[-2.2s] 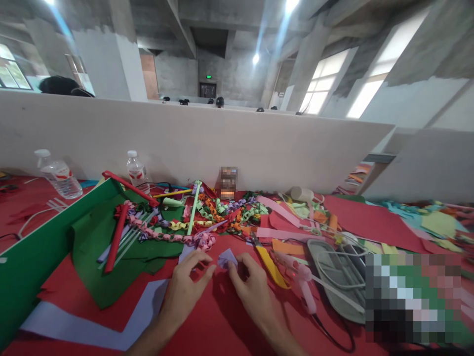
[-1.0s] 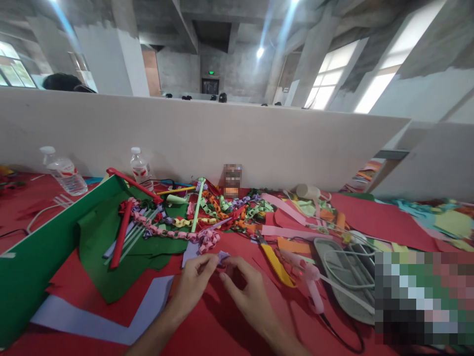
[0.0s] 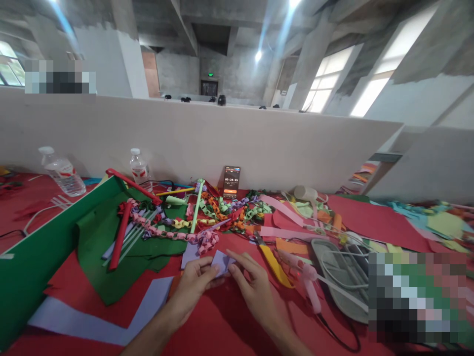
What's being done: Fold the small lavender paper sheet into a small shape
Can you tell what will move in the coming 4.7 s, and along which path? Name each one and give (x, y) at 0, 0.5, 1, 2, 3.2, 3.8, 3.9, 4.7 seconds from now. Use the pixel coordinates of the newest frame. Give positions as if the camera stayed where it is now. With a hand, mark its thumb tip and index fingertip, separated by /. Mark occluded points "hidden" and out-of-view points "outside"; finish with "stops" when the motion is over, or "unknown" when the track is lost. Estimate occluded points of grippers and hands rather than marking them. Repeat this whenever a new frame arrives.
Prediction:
left hand: (223, 264)/(227, 264) (220, 263)/(219, 260) (226, 269)/(228, 263) (224, 266)/(222, 258) (223, 267)/(221, 263) (223, 266)/(226, 274) (223, 265)/(228, 269) (217, 264)/(225, 261)
right hand: (230, 264)/(224, 252) (232, 264)/(226, 248) (235, 268)/(228, 260) (226, 265)/(223, 267) (232, 262)/(228, 262) (226, 270)/(231, 275) stops

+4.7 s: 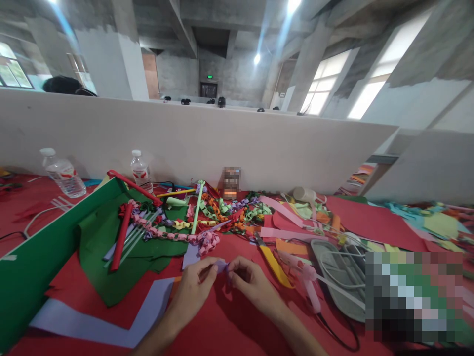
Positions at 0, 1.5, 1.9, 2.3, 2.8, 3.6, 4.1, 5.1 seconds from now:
left hand: (218, 265)/(225, 261) (215, 261)/(219, 256) (215, 261)/(219, 256) (216, 261)/(220, 256) (219, 261)/(221, 258) (228, 274)/(226, 269) (224, 270)/(222, 260) (223, 265)/(224, 265)
right hand: (227, 273)/(229, 275) (232, 279)/(228, 281) (227, 279)/(226, 284) (219, 293)/(218, 289) (225, 280)/(225, 282) (224, 274)/(227, 274) (222, 272)/(227, 283) (229, 271)/(222, 264)

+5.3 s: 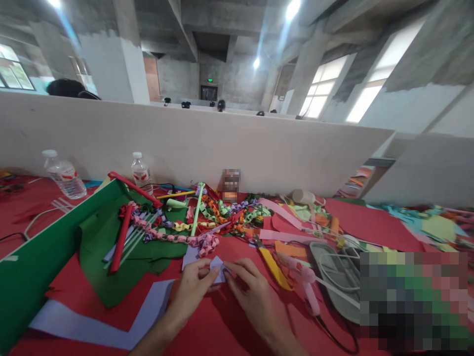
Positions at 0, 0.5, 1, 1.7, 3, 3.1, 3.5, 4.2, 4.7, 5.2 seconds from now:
small folded lavender paper: (218, 269) (218, 269) (218, 270) (217, 265) (218, 272) (218, 273) (218, 280) (217, 281) (218, 283) (218, 266)
left hand: (223, 267)/(224, 267) (223, 266)/(223, 265) (222, 266)/(222, 264) (222, 266)/(218, 260) (221, 274)/(223, 270) (221, 274)/(225, 271) (224, 278)/(227, 281) (225, 275)/(226, 279) (226, 274)/(226, 279) (218, 263)/(213, 261)
right hand: (229, 274)/(221, 269) (228, 274)/(221, 264) (230, 271)/(224, 271) (228, 277)/(222, 280) (233, 275)/(222, 270) (232, 275)/(223, 272) (228, 274)/(226, 279) (224, 274)/(227, 281) (227, 271)/(230, 283) (226, 273)/(226, 273)

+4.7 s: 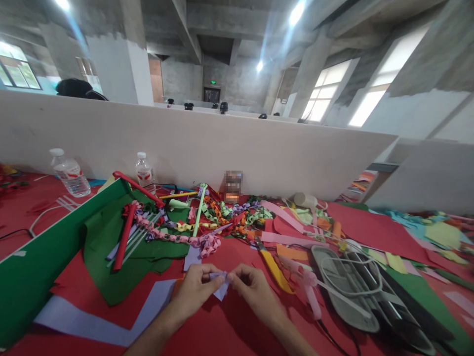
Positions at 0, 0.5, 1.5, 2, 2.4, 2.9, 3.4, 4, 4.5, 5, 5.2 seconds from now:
small folded lavender paper: (220, 284) (220, 267) (223, 276) (220, 268) (225, 273) (225, 275) (225, 276) (227, 278) (223, 270) stops
left hand: (228, 275)/(227, 280) (220, 264)/(214, 262) (230, 275)/(231, 284) (223, 265)/(226, 268) (227, 270)/(225, 276) (225, 268)/(224, 277) (225, 270)/(223, 279) (229, 274)/(221, 285) (224, 267)/(224, 271) (227, 269)/(230, 269) (227, 270)/(231, 274)
right hand: (228, 272)/(231, 285) (227, 274)/(227, 274) (231, 273)/(228, 278) (231, 280)/(221, 272) (224, 273)/(225, 278) (230, 270)/(226, 286) (227, 270)/(230, 288) (227, 270)/(228, 285) (232, 268)/(234, 270) (228, 272)/(231, 277) (230, 273)/(227, 275)

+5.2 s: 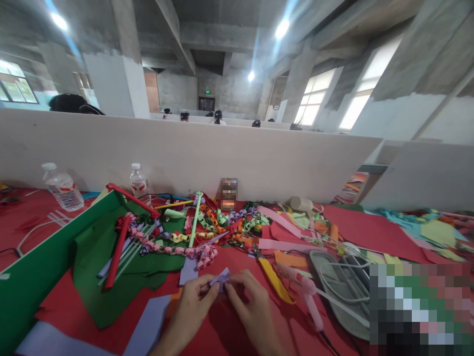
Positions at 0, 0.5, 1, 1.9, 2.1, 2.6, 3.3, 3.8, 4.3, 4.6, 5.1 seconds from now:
small folded lavender paper: (221, 279) (220, 276) (221, 281) (221, 284) (223, 283) (223, 285) (224, 279) (226, 272) (226, 266) stops
left hand: (223, 282)/(227, 285) (221, 281)/(222, 278) (219, 281)/(218, 267) (219, 284)/(217, 280) (219, 283)/(215, 282) (222, 282)/(218, 298) (226, 280)/(227, 290) (229, 269)/(227, 283) (228, 267)/(227, 275) (227, 271)/(225, 278) (229, 271)/(227, 273)
right hand: (226, 285)/(224, 287) (229, 280)/(226, 270) (223, 289)/(223, 294) (226, 286)/(228, 286) (224, 284)/(225, 288) (225, 282)/(226, 294) (225, 278)/(223, 279) (229, 264)/(227, 269) (232, 256)/(229, 267) (227, 261)/(225, 267) (230, 260)/(228, 260)

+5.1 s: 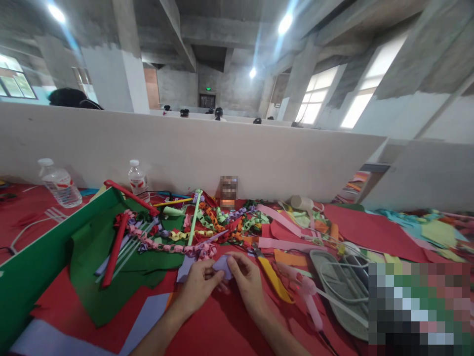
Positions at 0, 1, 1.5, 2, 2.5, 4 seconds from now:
left hand: (228, 270)/(226, 272) (221, 266)/(226, 268) (221, 260)/(222, 270) (222, 262)/(221, 264) (222, 263)/(217, 263) (219, 260)/(222, 260)
right hand: (230, 259)/(227, 259) (228, 268)/(225, 270) (226, 271)/(219, 269) (227, 262)/(225, 267) (232, 259)/(229, 256) (226, 271)/(218, 264)

